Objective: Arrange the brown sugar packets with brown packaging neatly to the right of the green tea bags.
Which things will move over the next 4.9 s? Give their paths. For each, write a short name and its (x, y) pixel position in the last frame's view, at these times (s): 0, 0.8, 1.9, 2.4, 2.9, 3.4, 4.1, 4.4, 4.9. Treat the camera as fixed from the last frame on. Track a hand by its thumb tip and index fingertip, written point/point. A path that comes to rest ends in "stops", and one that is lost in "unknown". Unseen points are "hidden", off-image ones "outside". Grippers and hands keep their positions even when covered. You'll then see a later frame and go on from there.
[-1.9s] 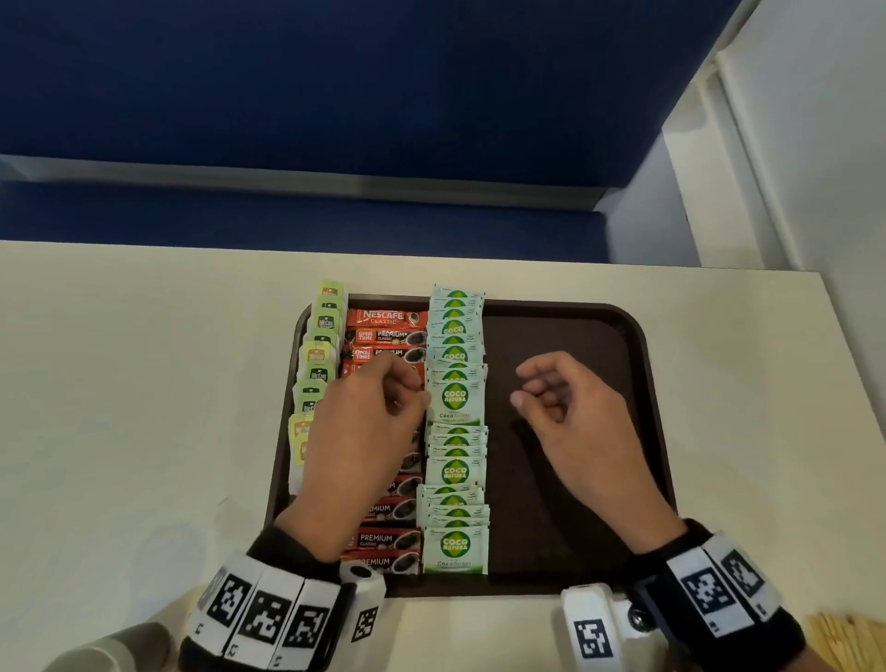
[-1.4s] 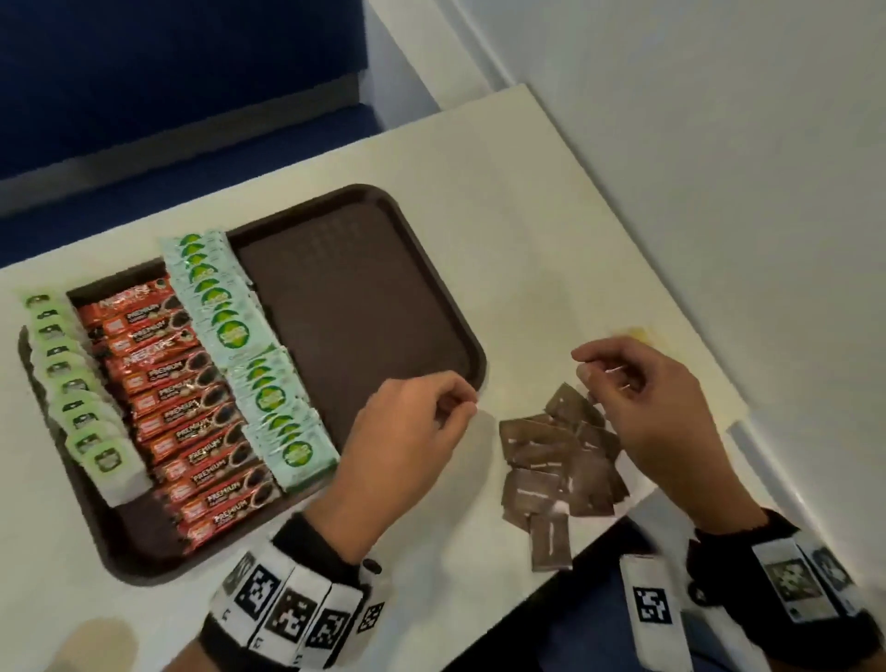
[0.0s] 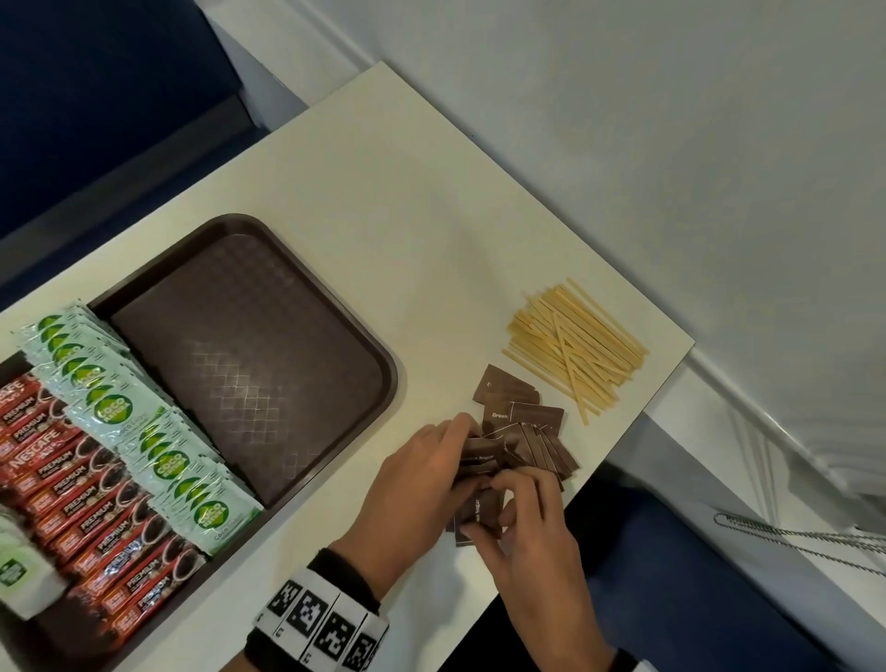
bunch of brown sugar packets: (479, 454) (163, 386) outside outside outside outside outside outside outside
brown sugar packet: (478, 518) (329, 413) (111, 282) (115, 313) (119, 314) outside stops
brown sugar packet: hidden hidden hidden hidden hidden hidden (10, 327) (33, 327) (74, 315)
left hand: (484, 470)/(480, 442) (208, 377)/(182, 357) outside outside outside outside outside outside outside
right hand: (459, 539)/(480, 491) (373, 417)/(379, 399) (155, 282)/(153, 267) (150, 310)/(138, 285) (139, 317)/(132, 300) outside (23, 322)/(20, 320) (31, 313)/(35, 303) (94, 312)/(92, 301)

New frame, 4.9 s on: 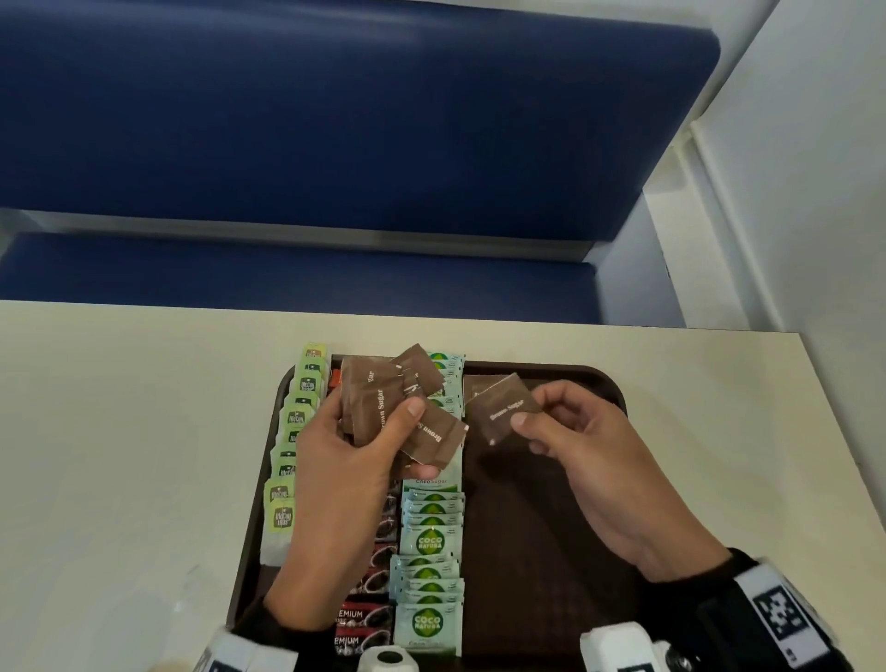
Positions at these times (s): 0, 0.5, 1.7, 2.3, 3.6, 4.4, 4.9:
bunch of brown sugar packets: (395, 402) (373, 414) (388, 401) (381, 411) (386, 415) (376, 423) (381, 426)
brown sugar packet: (503, 407) (500, 415) (486, 391) stops
brown sugar packet: (433, 435) (409, 443) (440, 429) (486, 404) (482, 415) (489, 405) (489, 405)
brown sugar packet: hidden hidden hidden (535, 401) (519, 400) (501, 430) (490, 433)
left hand: (414, 406)/(407, 388) (389, 415)/(379, 392) (413, 407)/(402, 387) (405, 420)/(395, 393) (408, 424)/(400, 401) (404, 428)/(394, 408) (406, 430)/(396, 407)
right hand: (517, 417)/(520, 407) (500, 421)/(509, 411) (447, 442)/(455, 436) (517, 393)/(506, 359) (484, 396)/(493, 366) (516, 429)/(513, 433) (501, 435)/(517, 437)

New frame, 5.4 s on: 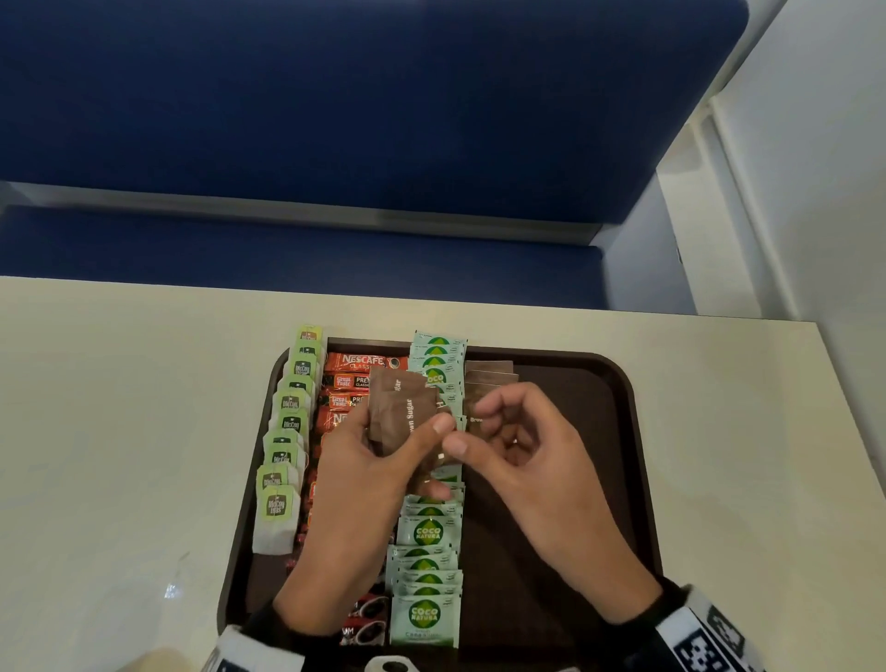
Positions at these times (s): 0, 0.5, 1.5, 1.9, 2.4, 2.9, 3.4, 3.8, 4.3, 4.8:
bunch of brown sugar packets: (406, 413) (417, 409) (375, 409) (383, 411) (422, 393) (413, 405) (394, 408) (383, 427) (389, 429) (421, 447)
brown sugar packet: hidden (477, 445) (491, 433) (489, 435) (470, 466) (470, 466) (470, 466) (470, 466) (470, 466) hidden
brown sugar packet: hidden (413, 404) (364, 396) (372, 395) (426, 378) (468, 379) (510, 408) (495, 451) (490, 454) (491, 446)
brown sugar packet: hidden hidden hidden hidden hidden (380, 444) (360, 442) (351, 458) (359, 457) (434, 482)
left hand: (446, 425)/(432, 401) (452, 436)/(440, 396) (405, 424)/(392, 389) (414, 421)/(401, 391) (469, 410)/(447, 375) (451, 405)/(430, 372) (421, 411)/(393, 378) (409, 428)/(381, 399) (420, 433)/(389, 401) (476, 477)/(440, 414)
right hand: (454, 445)/(478, 416) (487, 417)/(488, 403) (502, 439)/(519, 413) (506, 432)/(528, 407) (460, 397)/(480, 358) (473, 390)/(491, 360) (522, 424)/(524, 404) (499, 463)/(524, 426) (502, 443)/(529, 415) (463, 431)/(471, 409)

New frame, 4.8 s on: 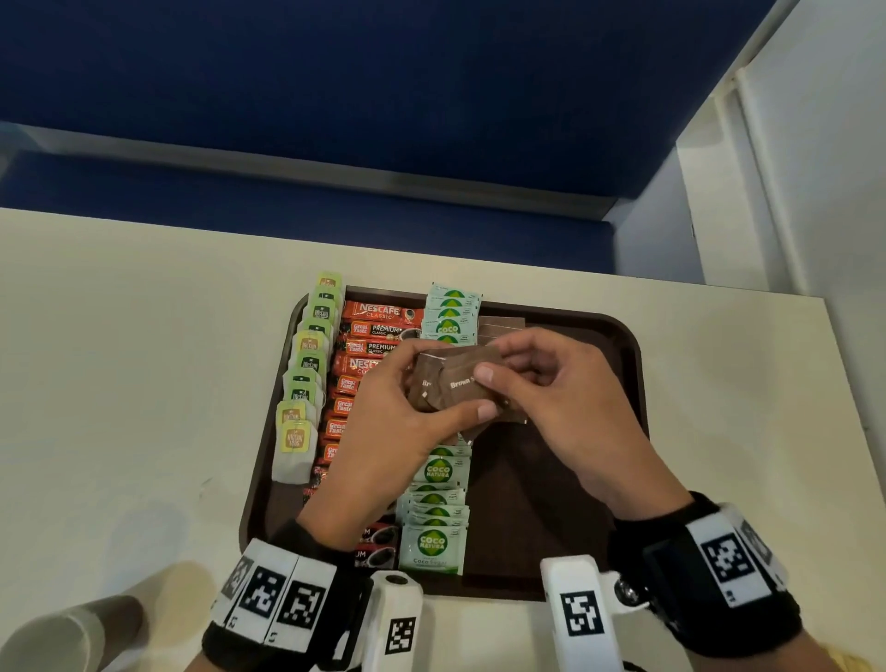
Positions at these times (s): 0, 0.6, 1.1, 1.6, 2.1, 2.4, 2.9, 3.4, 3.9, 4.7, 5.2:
bunch of brown sugar packets: (439, 384) (406, 373) (409, 375) (421, 380) (439, 382) (433, 377) (419, 376) (422, 379) (451, 390) hidden hidden
brown sugar packet: (469, 377) (503, 412) (506, 413) (507, 415) (511, 416) (511, 416) (511, 416) (511, 416) hidden hidden hidden
brown sugar packet: hidden (421, 378) (424, 382) (439, 386) (475, 386) (518, 373) (509, 436) stops
brown sugar packet: hidden hidden hidden hidden hidden (436, 383) (422, 382) (425, 384) (476, 394) (501, 449) (505, 442)
brown sugar packet: hidden hidden hidden hidden hidden hidden hidden hidden hidden (428, 367) (457, 389)
left hand: (490, 412)/(458, 355) (443, 385)/(411, 345) (444, 391)/(413, 353) (456, 393)/(427, 354) (473, 383)/(457, 360) (444, 382)/(438, 357) (427, 381)/(420, 355) (432, 381)/(425, 356) (471, 387)/(464, 372) (426, 373)/(410, 350) (451, 397)/(433, 374)
right hand: (480, 369)/(488, 350) (512, 413)/(523, 406) (512, 411)/(533, 400) (509, 411)/(535, 396) (495, 396)/(506, 375) (539, 383)/(539, 371) (523, 433)/(531, 423) (519, 431)/(535, 408) (497, 399)/(501, 381) (522, 451)/(526, 442) (536, 410)/(543, 398)

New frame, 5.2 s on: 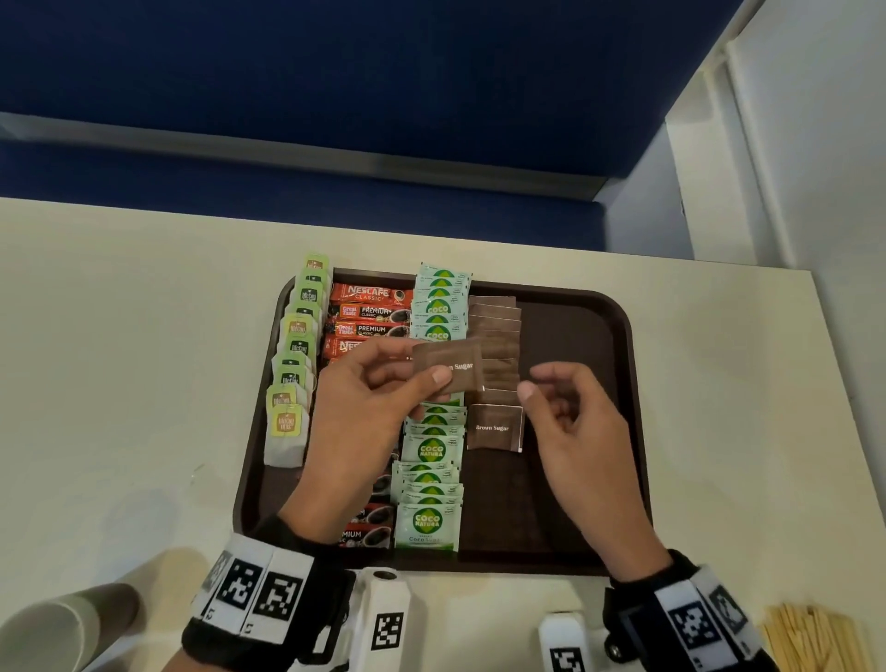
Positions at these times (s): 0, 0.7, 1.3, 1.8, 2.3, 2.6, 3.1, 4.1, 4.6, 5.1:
bunch of brown sugar packets: hidden outside outside outside outside outside outside (758, 651) (545, 401) (430, 375)
brown sugar packet: (448, 367) (494, 445) stops
brown sugar packet: hidden hidden hidden hidden hidden hidden hidden hidden (579, 412) (473, 366)
left hand: (441, 375)/(423, 352) (418, 357)/(426, 357) (429, 366)/(437, 366) (474, 403)/(494, 392) (755, 641)/(778, 643) outside/(787, 655) outside/(754, 640) (803, 636)/(789, 640) (543, 406)/(558, 375) (454, 391)/(446, 347)
right hand: (528, 386)/(534, 374) (514, 444)/(519, 433) (510, 443)/(523, 424) (540, 472)/(549, 456) outside outside outside (736, 654)/(770, 649) (545, 429)/(584, 382) (486, 376)/(490, 354)

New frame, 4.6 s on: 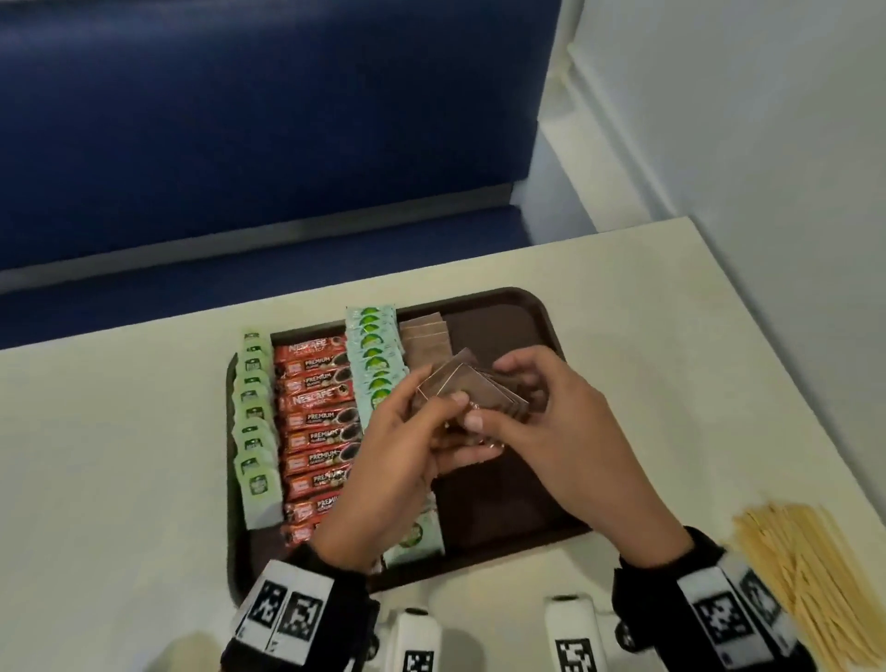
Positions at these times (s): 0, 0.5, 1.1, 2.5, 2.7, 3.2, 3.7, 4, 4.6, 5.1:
bunch of brown sugar packets: (467, 394) (367, 402) (340, 400) (358, 419) (380, 410) (387, 411) (381, 414) (365, 409) (348, 416) (350, 415)
brown sugar packet: (487, 394) (359, 379) (368, 360) (402, 459) (391, 448) stops
brown sugar packet: hidden hidden hidden hidden (415, 418) (429, 418) (436, 423) (473, 404) (462, 474) (455, 477)
left hand: (464, 399)/(469, 368) (385, 409)/(374, 373) (346, 394)/(346, 371) (371, 417)/(364, 391) (401, 421)/(390, 388) (410, 423)/(395, 386) (412, 424)/(389, 386) (375, 403)/(366, 376) (354, 407)/(349, 378) (355, 406)/(350, 380)
right hand: (467, 418)/(491, 368) (410, 387)/(410, 368) (428, 372)/(421, 364) (436, 444)/(456, 410) (396, 447)/(417, 396) (435, 439)/(451, 416) (444, 436)/(449, 421) (483, 416)/(483, 403) (474, 481)/(477, 455) (468, 480)/(478, 449)

